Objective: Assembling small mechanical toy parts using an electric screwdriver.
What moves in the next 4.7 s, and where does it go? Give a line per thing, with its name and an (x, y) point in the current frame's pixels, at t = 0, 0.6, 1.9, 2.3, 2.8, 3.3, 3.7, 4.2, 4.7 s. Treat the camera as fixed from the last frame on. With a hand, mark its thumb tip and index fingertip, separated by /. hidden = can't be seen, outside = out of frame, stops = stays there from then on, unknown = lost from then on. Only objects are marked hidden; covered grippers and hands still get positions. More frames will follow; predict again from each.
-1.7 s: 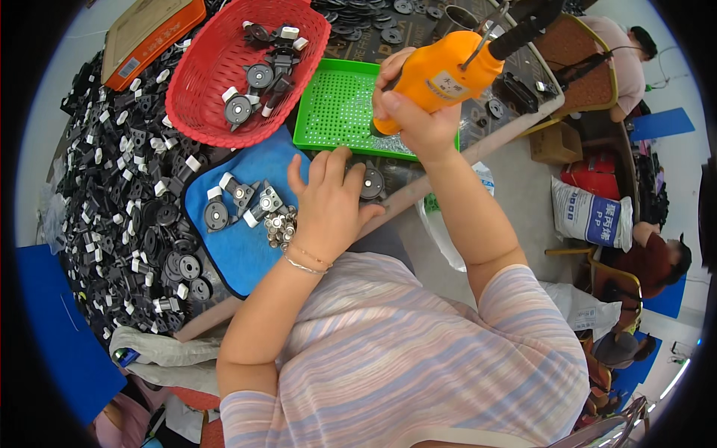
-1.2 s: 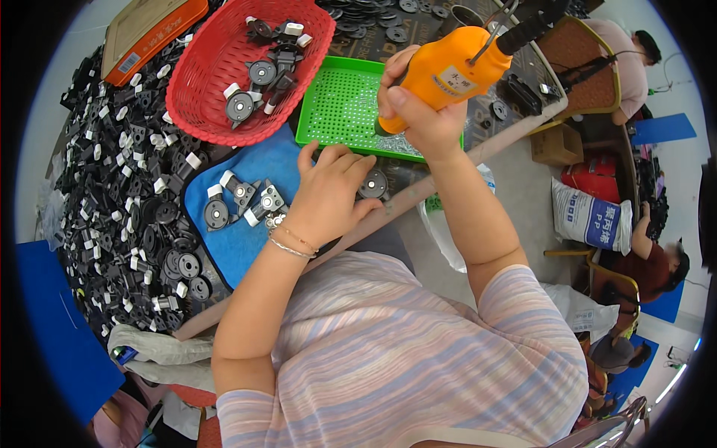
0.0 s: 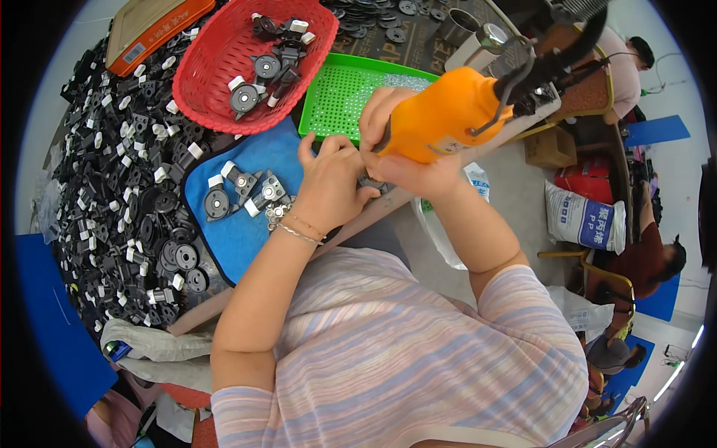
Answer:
orange electric screwdriver: (443, 118) (437, 67) (360, 101) (374, 83) (529, 132) (516, 126) (498, 120) (494, 125) (511, 126)
black disc and bracket assembly with white tip: (216, 200) (216, 200) (216, 200) (216, 200) (216, 200) (216, 200) (220, 202) (222, 201) (320, 191)
left hand: (372, 190)/(373, 168) (352, 200)/(346, 153) (342, 173)/(329, 156) (343, 170)/(328, 144) (382, 198)/(376, 163) (236, 187)/(218, 134) (230, 218)/(221, 184) (230, 216)/(223, 188) (315, 217)/(324, 191)
right hand: (374, 153)/(379, 127) (383, 87)/(388, 62) (304, 157)/(310, 129) (314, 153)/(317, 107) (505, 147)/(503, 107) (497, 139)/(493, 102) (467, 134)/(466, 98) (460, 139)/(462, 105) (471, 140)/(476, 106)

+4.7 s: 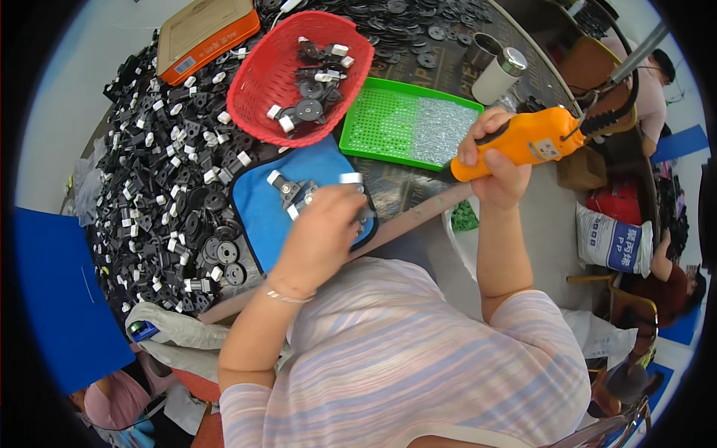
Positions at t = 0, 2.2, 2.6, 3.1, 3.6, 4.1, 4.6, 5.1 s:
black disc and bracket assembly with white tip: (356, 199) (404, 201) (398, 189) (399, 187) (399, 187) (402, 188) (402, 190) (397, 192)
left hand: (350, 223)/(359, 200) (402, 228)/(403, 177) (397, 211)/(394, 168) (395, 211)/(394, 176) (391, 204)/(392, 183) (389, 205)/(401, 181) (385, 202)/(407, 178) (385, 208)/(401, 177)
right hand: (486, 156)/(490, 126) (468, 154)/(472, 125) (467, 154)/(470, 126) (478, 155)/(479, 122) (481, 157)/(480, 124) (477, 155)/(477, 124) (482, 155)/(482, 122) (484, 157)/(484, 123)

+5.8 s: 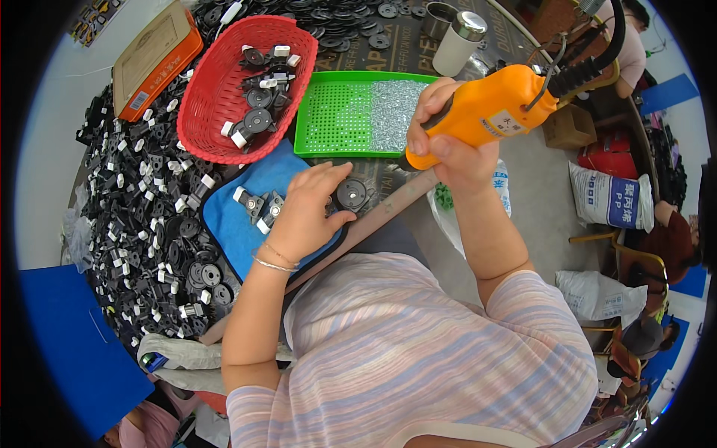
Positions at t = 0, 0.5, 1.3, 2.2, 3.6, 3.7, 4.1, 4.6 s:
orange electric screwdriver: (482, 112) (482, 113) (405, 69) (448, 75) (393, 63) (387, 63) (383, 61) (435, 66)
left hand: (348, 215)/(347, 165) (350, 215)/(357, 177) (364, 202)/(355, 171) stops
right hand: (431, 142)/(431, 105) (429, 144)/(429, 107) (354, 94)/(364, 68) (382, 106)/(384, 78) (342, 93)/(351, 68) (339, 92)/(348, 67) (338, 89)/(344, 64) (369, 108)/(367, 78)

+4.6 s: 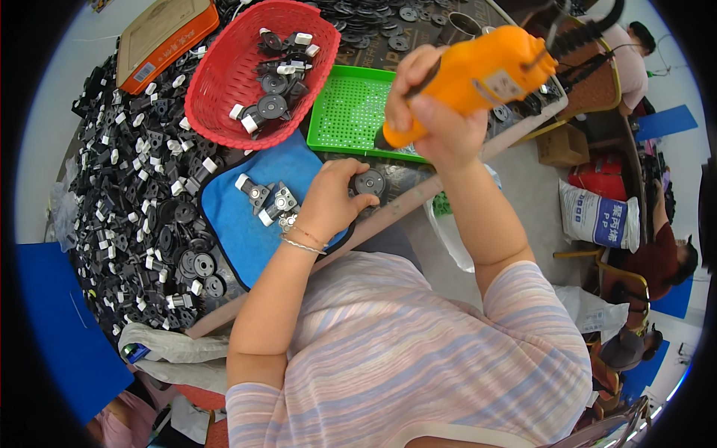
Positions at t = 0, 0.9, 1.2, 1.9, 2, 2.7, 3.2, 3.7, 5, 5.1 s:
orange electric screwdriver: (476, 78) (408, 118) (474, 79) (430, 76) (432, 78) (489, 117) (454, 146) (496, 131) (504, 166) (496, 170)
left hand: (374, 202)/(365, 171) (374, 200)/(370, 170) (373, 202)/(364, 172) (375, 202)/(365, 171) (376, 201)/(365, 171) (375, 202)/(364, 169) (373, 201)/(366, 170) (372, 199)/(365, 170) (351, 203)/(348, 197) (349, 208)/(346, 203)
right hand: (407, 108)/(408, 78) (352, 167)/(355, 139) (402, 106)/(408, 74) (382, 95)/(395, 70) (381, 96)/(394, 72) (433, 145)/(428, 110) (386, 181)/(393, 155) (430, 176)/(422, 130) (480, 195)/(466, 143) (481, 198)/(463, 147)

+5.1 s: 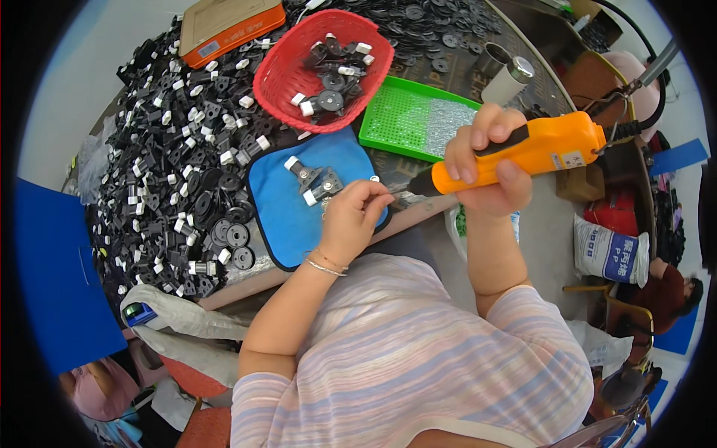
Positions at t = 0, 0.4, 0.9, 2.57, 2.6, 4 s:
orange electric screwdriver: (521, 151) (509, 163) (493, 158) (477, 156) (476, 156) (466, 141)
black plastic disc: (237, 235) (237, 235) (237, 235) (249, 230) (249, 230) (326, 185)
left hand: (388, 199)/(386, 195) (393, 208)/(391, 201) (387, 212)/(382, 206) (246, 248)/(240, 223) (246, 247)/(240, 223) (345, 196)/(320, 174)
right hand: (510, 171)/(497, 134) (516, 179)/(499, 137) (510, 169)/(491, 130) (468, 176)/(454, 141) (468, 176)/(454, 141) (441, 169)/(429, 131)

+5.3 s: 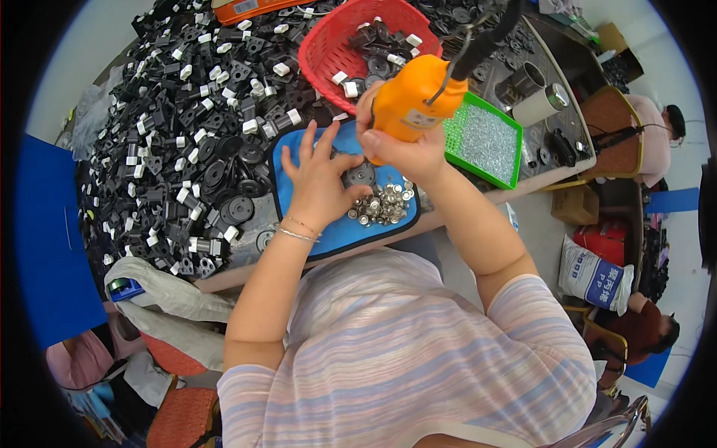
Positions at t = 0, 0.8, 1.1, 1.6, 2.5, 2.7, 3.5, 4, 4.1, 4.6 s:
orange electric screwdriver: (412, 103) (510, 97) (508, 96) (512, 97) (531, 108) (531, 121) (501, 117) (435, 102) (420, 99) (374, 86)
black plastic disc: (358, 175) (385, 164) (384, 164) (384, 164) (384, 164) (384, 164) (384, 164) (384, 164) (384, 164) hidden
black plastic disc: (266, 241) (266, 241) (266, 241) (268, 235) (268, 240) (286, 206) (335, 159) stops
left hand: (364, 193)/(358, 163) (383, 178)/(371, 153) (380, 184)/(369, 154) (278, 236)/(269, 210) (276, 249)/(259, 224) (299, 213)/(279, 182) (341, 178)/(332, 138) (338, 178)/(334, 146) (338, 178)/(334, 147) (342, 175)/(341, 148)
right hand: (358, 140)/(365, 117) (474, 95)/(488, 81) (470, 95)/(483, 80) (474, 94)/(486, 80) (507, 96)/(516, 81) (504, 112)/(514, 93) (451, 127)/(457, 96) (367, 122)/(380, 91) (359, 122)/(369, 91) (323, 131)/(327, 91)

